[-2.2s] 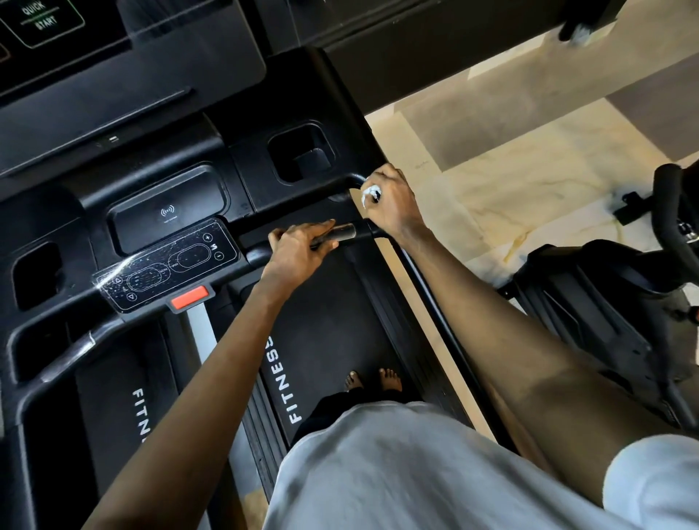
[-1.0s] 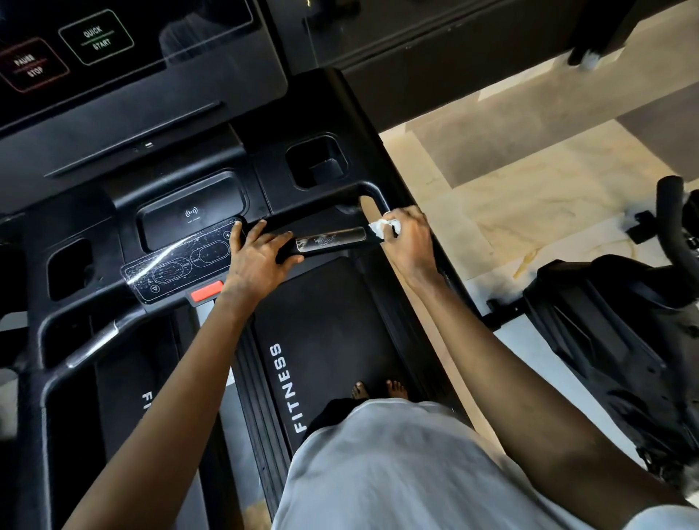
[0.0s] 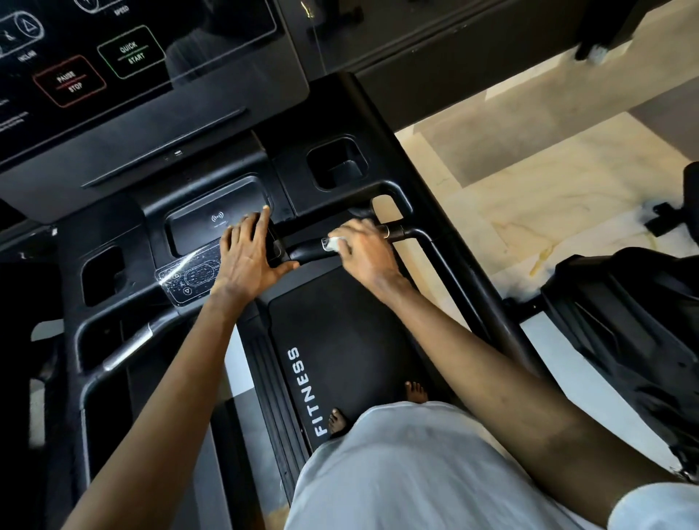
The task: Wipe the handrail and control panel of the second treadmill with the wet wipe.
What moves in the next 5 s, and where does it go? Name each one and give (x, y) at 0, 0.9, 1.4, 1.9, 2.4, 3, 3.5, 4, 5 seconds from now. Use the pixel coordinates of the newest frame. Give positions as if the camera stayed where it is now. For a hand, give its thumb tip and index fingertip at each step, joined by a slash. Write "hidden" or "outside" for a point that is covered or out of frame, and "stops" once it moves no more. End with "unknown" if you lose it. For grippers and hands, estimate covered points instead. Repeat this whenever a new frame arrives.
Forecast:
white wet wipe: (332, 244) (309, 248) (388, 245) (362, 254) (328, 259) (264, 268) (250, 255) (233, 294) (235, 239)
left hand: (297, 264)/(262, 209) (283, 270)/(255, 214) (284, 270)/(256, 215) (258, 273)/(233, 223) (223, 289)/(185, 247) (203, 309)/(144, 268) (191, 311)/(151, 279) (188, 311)/(144, 280) (191, 311)/(144, 279)
right hand: (346, 238)/(336, 234) (322, 252)/(316, 241) (389, 242)/(392, 241) (365, 256)/(370, 249) (332, 261)/(333, 257) (266, 274)/(264, 262) (255, 261)/(251, 246) (239, 298)/(230, 287) (244, 246)/(237, 230)

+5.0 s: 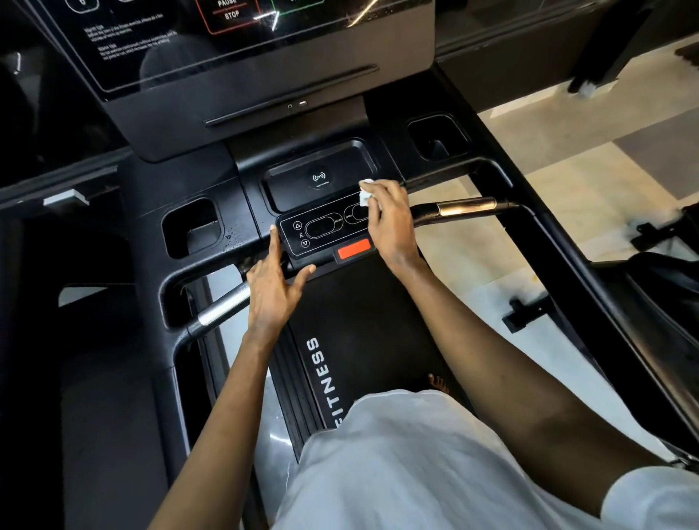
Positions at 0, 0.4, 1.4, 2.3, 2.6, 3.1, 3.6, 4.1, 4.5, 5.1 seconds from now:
white wet wipe: (366, 193) (380, 186) (307, 211) (289, 216) (303, 231) (325, 212) (300, 253) (291, 270) (264, 273) (271, 294)
left hand: (311, 264)/(266, 226) (308, 258)/(266, 222) (298, 248)/(269, 224) (300, 274)/(282, 257) (294, 274)/(281, 255) (276, 284)/(266, 258) (261, 294)/(255, 267) (252, 299)/(244, 271) (230, 314)/(223, 285) (209, 332)/(196, 307)
right hand: (376, 201)/(368, 184) (386, 191)/(378, 177) (317, 206)/(301, 200) (308, 226)/(293, 216) (318, 234)/(305, 226) (325, 226)/(320, 211) (303, 260)/(298, 248) (295, 273)/(290, 263) (265, 271)/(260, 263) (275, 295)/(268, 293)

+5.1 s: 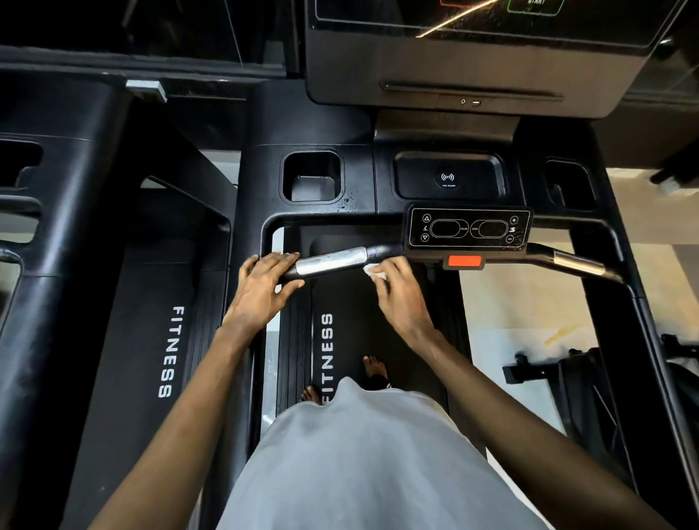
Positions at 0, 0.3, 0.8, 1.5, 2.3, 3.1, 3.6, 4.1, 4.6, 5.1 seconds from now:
white wet wipe: (375, 271) (377, 269) (359, 256) (298, 266) (287, 270) (263, 214) (270, 209) (312, 205) (268, 182) (244, 195)
left hand: (299, 282)/(294, 254) (292, 284)/(283, 255) (291, 284)/(248, 251) (273, 292)/(229, 268) (273, 298)/(227, 278) (259, 278)/(225, 270) (262, 255)/(229, 251) (266, 237)/(233, 235) stops
right hand: (378, 274)/(372, 270) (375, 271)/(381, 266) (365, 259)/(357, 253) (303, 268)/(296, 261) (293, 275)/(285, 269) (269, 217)/(264, 216) (279, 210)/(272, 209) (323, 209)/(313, 204) (276, 188)/(264, 188) (268, 197)/(246, 197)

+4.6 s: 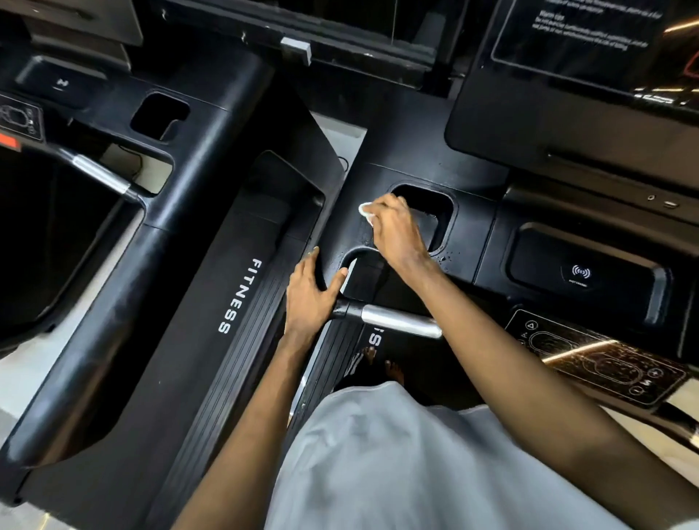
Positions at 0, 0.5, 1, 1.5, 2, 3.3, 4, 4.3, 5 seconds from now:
white wet wipe: (367, 211) (339, 213) (331, 185) (365, 187) (403, 167) (462, 228) (414, 252) (431, 253) (426, 249)
left hand: (344, 268)/(315, 251) (343, 269)/(313, 244) (340, 265)/(310, 247) (352, 249)/(331, 217) (366, 247)/(359, 218) (382, 254)/(383, 229) (383, 255)/(371, 217) (381, 257)/(368, 217) (380, 255)/(365, 217)
right hand: (372, 220)/(361, 215) (362, 224)/(341, 215) (338, 206)/(332, 202) (364, 208)/(366, 182) (390, 184)/(412, 159) (469, 233)/(463, 226) (427, 260)/(420, 251) (438, 249)/(432, 241) (399, 242)/(398, 249)

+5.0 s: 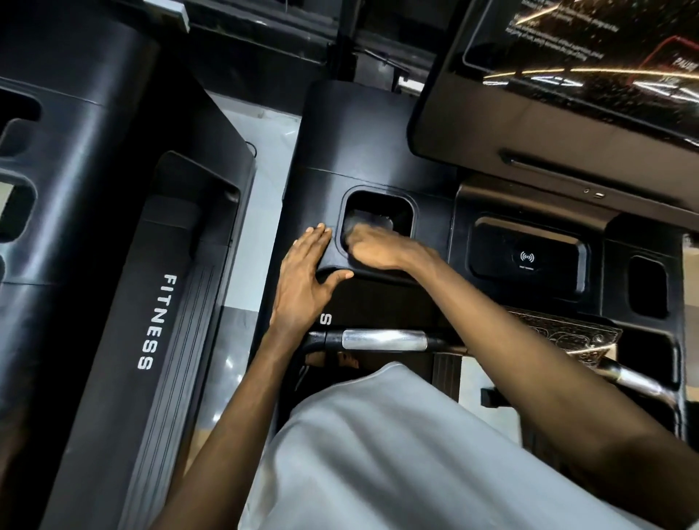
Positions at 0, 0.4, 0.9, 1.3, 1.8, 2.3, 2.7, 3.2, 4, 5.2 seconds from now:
white wet wipe: (396, 258) (391, 255) (373, 251) (387, 259) (441, 249) (477, 224) (485, 262) (505, 240) (537, 239) (547, 293)
left hand: (350, 272)/(324, 231) (352, 271)/(328, 231) (352, 271)/(326, 231) (351, 270)/(342, 236) (411, 278)/(403, 245) (431, 279)/(420, 240) (435, 281)/(420, 237) (440, 276)/(424, 235) (523, 286)/(506, 264) (562, 319)/(537, 302)
right hand: (365, 253)/(364, 260) (409, 257)/(400, 264) (387, 246)/(390, 250) (402, 257)/(383, 257) (445, 252)/(444, 242) (481, 233)/(475, 229) (489, 266)/(485, 265) (504, 247)/(502, 240) (526, 268)/(527, 233) (559, 299)/(546, 291)

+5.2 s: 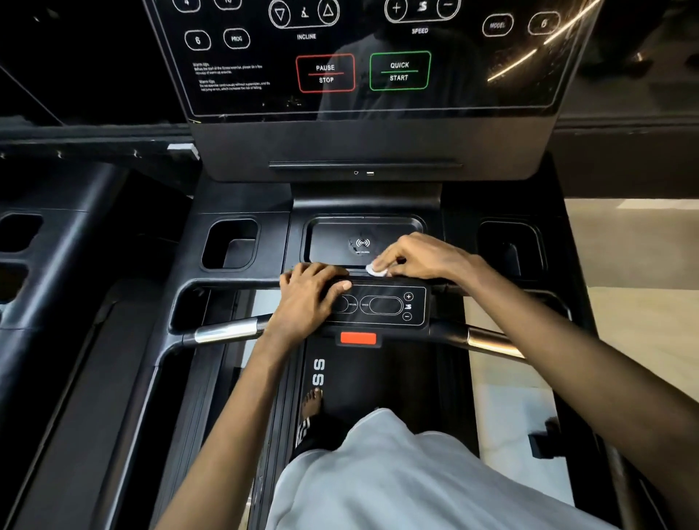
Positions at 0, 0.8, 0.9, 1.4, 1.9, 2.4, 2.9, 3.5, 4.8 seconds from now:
white wet wipe: (376, 269) (429, 222) (426, 220) (455, 268) (525, 284) (523, 293) (468, 296) (538, 291) (596, 328)
left hand: (349, 280)/(347, 274) (412, 280)/(406, 277) (415, 279)/(408, 278) (438, 292)/(425, 280) (436, 294)/(422, 285) (446, 281)/(441, 268) (437, 278)/(442, 268) (462, 289)/(469, 260) (518, 291)/(515, 268)
right hand: (389, 272)/(375, 267) (430, 239)/(427, 217) (431, 236)/(424, 215) (466, 288)/(461, 261) (516, 301)/(525, 277) (517, 295)/(521, 286) (477, 303)/(477, 296) (537, 300)/(536, 291) (598, 340)/(600, 319)

